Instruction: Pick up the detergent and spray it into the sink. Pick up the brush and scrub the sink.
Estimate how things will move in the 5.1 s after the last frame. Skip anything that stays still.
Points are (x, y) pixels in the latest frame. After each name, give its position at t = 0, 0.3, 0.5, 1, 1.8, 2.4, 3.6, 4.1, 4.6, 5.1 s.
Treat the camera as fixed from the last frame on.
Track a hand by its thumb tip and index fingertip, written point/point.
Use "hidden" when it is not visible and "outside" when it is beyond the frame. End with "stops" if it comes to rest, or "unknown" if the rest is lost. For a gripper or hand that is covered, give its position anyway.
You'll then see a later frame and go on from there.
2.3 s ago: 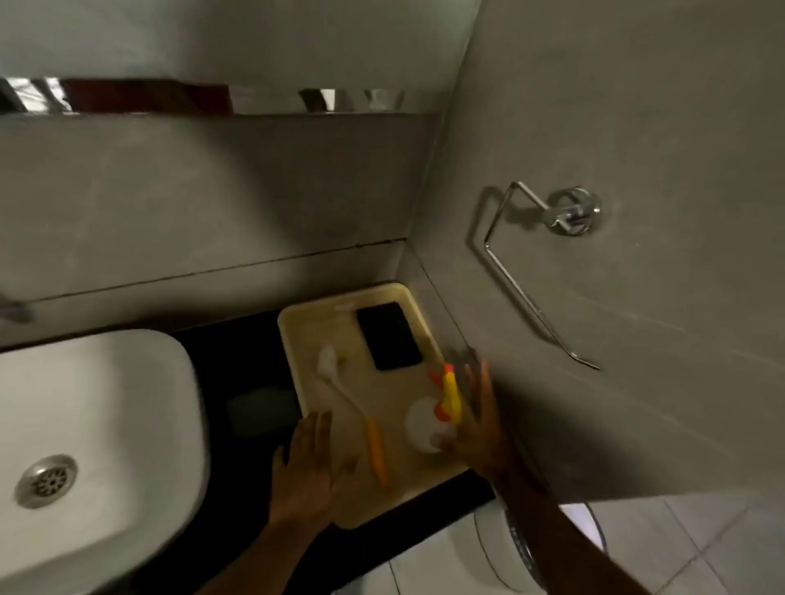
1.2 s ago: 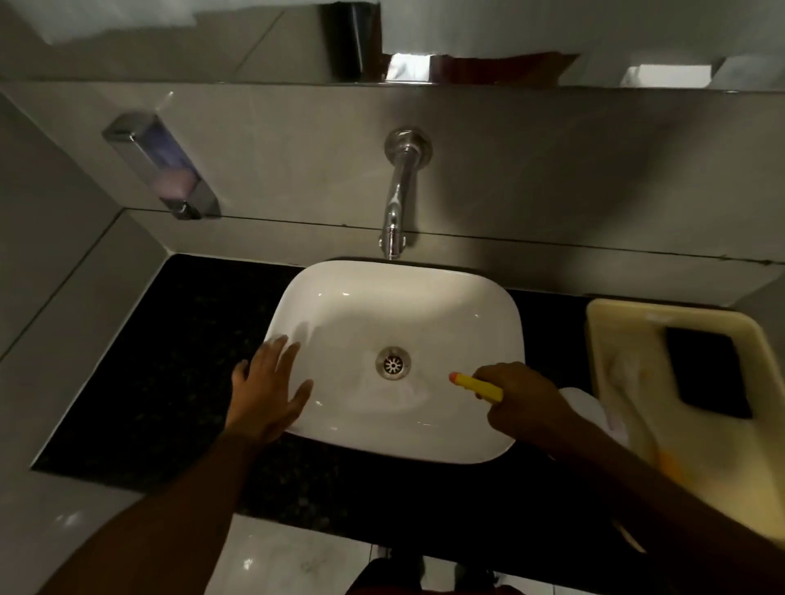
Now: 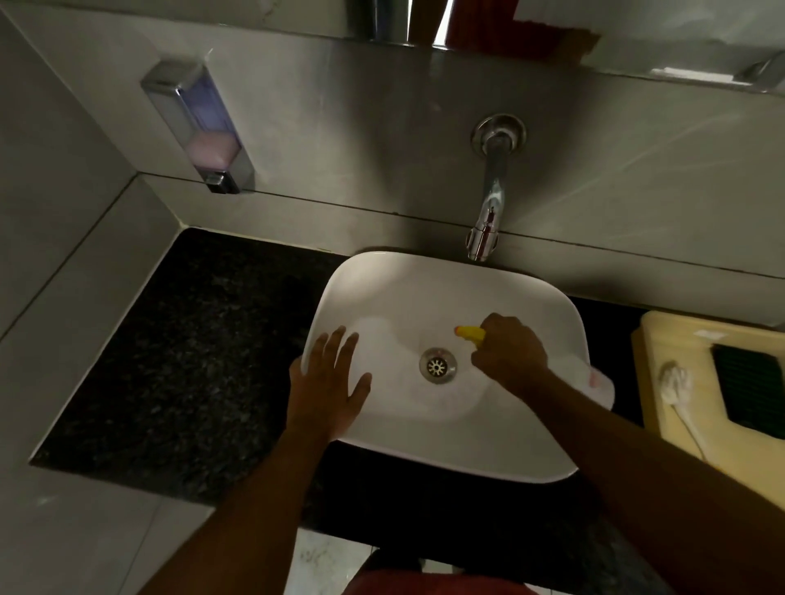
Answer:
white spray bottle with yellow and red trigger: (562, 373) (611, 384) (581, 402) (587, 416) outside outside stops
white scrub brush with orange handle: (695, 436) (695, 436) (695, 436) (695, 436) (695, 436) (697, 461) (508, 429) (504, 443) (458, 358) (465, 401)
left hand: (367, 374)/(351, 336) (369, 377)/(353, 339) (370, 377)/(353, 339) (370, 380)/(348, 343) (718, 512)/(675, 455) (718, 502)/(670, 426) (361, 365)/(335, 337) (359, 363)/(333, 336) (359, 362)/(331, 329) (359, 361)/(330, 329)
right hand: (476, 352)/(486, 336) (514, 381)/(518, 360) (486, 390)/(494, 372) (549, 344)/(539, 341) outside (710, 497)/(726, 497) (525, 440)/(529, 440) (511, 449)/(518, 449) (448, 360)/(471, 376) (468, 411)/(491, 427)

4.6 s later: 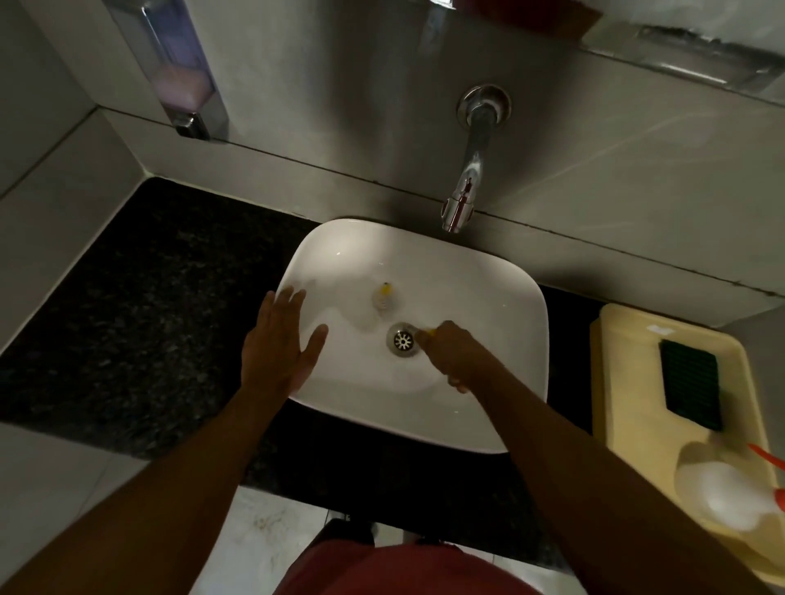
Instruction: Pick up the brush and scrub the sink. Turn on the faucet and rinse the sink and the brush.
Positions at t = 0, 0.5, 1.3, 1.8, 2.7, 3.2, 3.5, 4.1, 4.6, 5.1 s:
white scrub brush with orange handle: (424, 331) (427, 374) (488, 386) (465, 372) (452, 364) (447, 372) (451, 381) (452, 378) (455, 378) (497, 367)
chrome faucet knob: (456, 215) (456, 215) (456, 215) hidden hidden hidden hidden (467, 182) (457, 206) (458, 194)
left hand: (325, 325)/(299, 292) (325, 324)/(297, 291) (326, 327)/(299, 295) (496, 143)/(445, 148) (482, 201)/(459, 124) (486, 202)/(457, 125) (486, 202)/(456, 125) (502, 201)/(472, 148) (470, 218)/(452, 185) (496, 213)/(459, 192)
right hand: (414, 330)/(435, 349) (429, 382)/(450, 398) (489, 390)/(512, 395) (487, 368)/(467, 395) (471, 367)/(445, 392) (460, 379)/(440, 402) (464, 386)/(445, 412) (459, 385)/(441, 407) (461, 385)/(453, 411) (502, 377)/(502, 396)

